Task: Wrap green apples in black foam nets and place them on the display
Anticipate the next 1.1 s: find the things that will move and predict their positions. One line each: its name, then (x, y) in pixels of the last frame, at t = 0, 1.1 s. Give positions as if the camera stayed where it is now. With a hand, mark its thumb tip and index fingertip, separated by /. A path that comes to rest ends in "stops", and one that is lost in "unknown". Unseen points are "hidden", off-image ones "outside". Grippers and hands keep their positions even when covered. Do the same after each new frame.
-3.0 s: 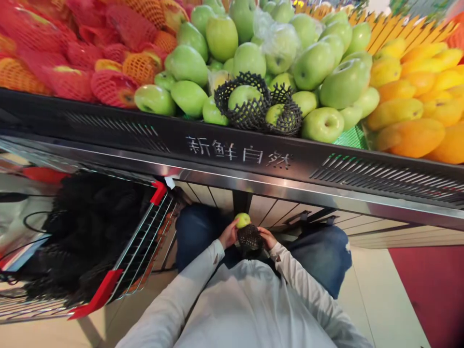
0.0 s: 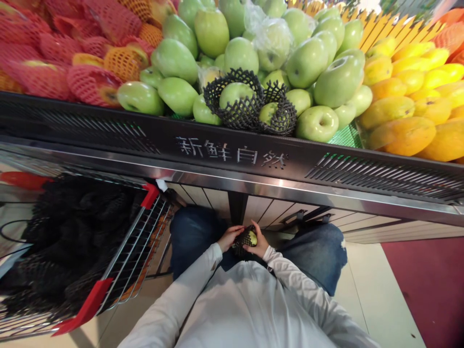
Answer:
right hand: (244, 248)/(251, 222) (243, 239)/(244, 229)

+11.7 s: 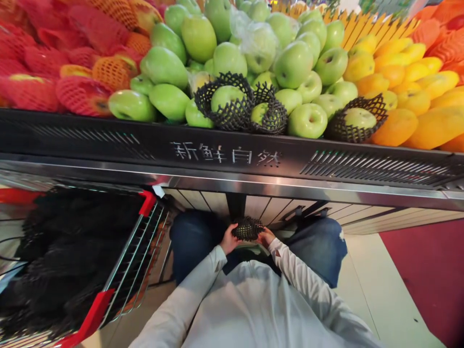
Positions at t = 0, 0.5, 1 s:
left hand: (238, 223)/(240, 227) (247, 228)/(244, 226) (242, 223)/(241, 227)

